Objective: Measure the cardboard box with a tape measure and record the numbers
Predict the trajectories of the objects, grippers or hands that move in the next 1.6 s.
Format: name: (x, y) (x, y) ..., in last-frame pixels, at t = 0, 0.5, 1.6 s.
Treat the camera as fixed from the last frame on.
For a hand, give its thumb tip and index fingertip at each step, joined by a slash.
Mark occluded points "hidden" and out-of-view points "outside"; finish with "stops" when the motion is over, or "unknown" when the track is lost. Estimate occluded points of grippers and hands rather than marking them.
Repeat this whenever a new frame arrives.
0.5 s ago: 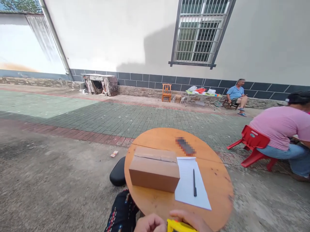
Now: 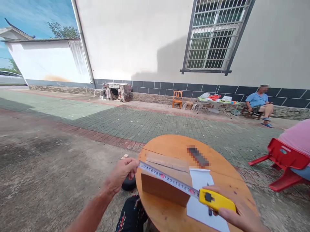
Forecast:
yellow tape measure: (217, 201) (206, 167) (205, 170)
left hand: (140, 161)/(135, 170) (148, 154)/(143, 159) (151, 156)/(145, 160)
right hand: (219, 211)/(207, 191) (203, 161)/(203, 166) (204, 163)/(201, 166)

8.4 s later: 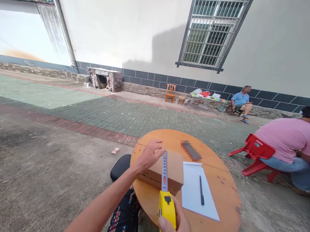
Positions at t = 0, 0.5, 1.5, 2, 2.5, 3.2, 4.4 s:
brown cardboard box: (162, 169) (159, 166) (154, 160) (151, 158) stops
yellow tape measure: (164, 200) (177, 188) (157, 150) stops
black pen: (201, 190) (201, 190) (201, 190) (202, 191) (245, 211) (208, 202) (198, 198)
left hand: (164, 152)/(165, 157) (144, 158)/(143, 151) unknown

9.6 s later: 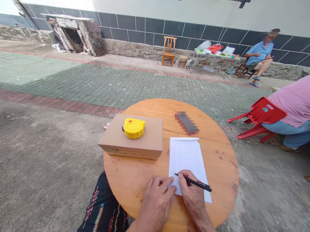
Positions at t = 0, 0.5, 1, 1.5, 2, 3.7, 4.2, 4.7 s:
black pen: (194, 182) (198, 183) (195, 182) (195, 182) (194, 182) (193, 169) stops
left hand: (169, 193)/(176, 190) (169, 193)/(176, 190) (168, 194)/(176, 191) (169, 194)/(176, 191) (168, 192)/(176, 190) (173, 184)/(178, 186) (124, 181)/(128, 166) (109, 136)/(113, 129)
right hand: (180, 174)/(178, 179) (183, 174)/(181, 177) (182, 173)/(180, 177) (182, 173)/(179, 177) (182, 173)/(179, 177) (213, 191)/(209, 179) unknown

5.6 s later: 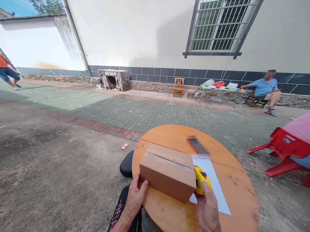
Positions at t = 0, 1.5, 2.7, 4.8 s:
yellow tape measure: (201, 180) (232, 203) (224, 168) (159, 226)
left hand: (147, 180)/(144, 169) (136, 163)/(135, 166) (152, 149)/(147, 156) (172, 150)/(170, 153)

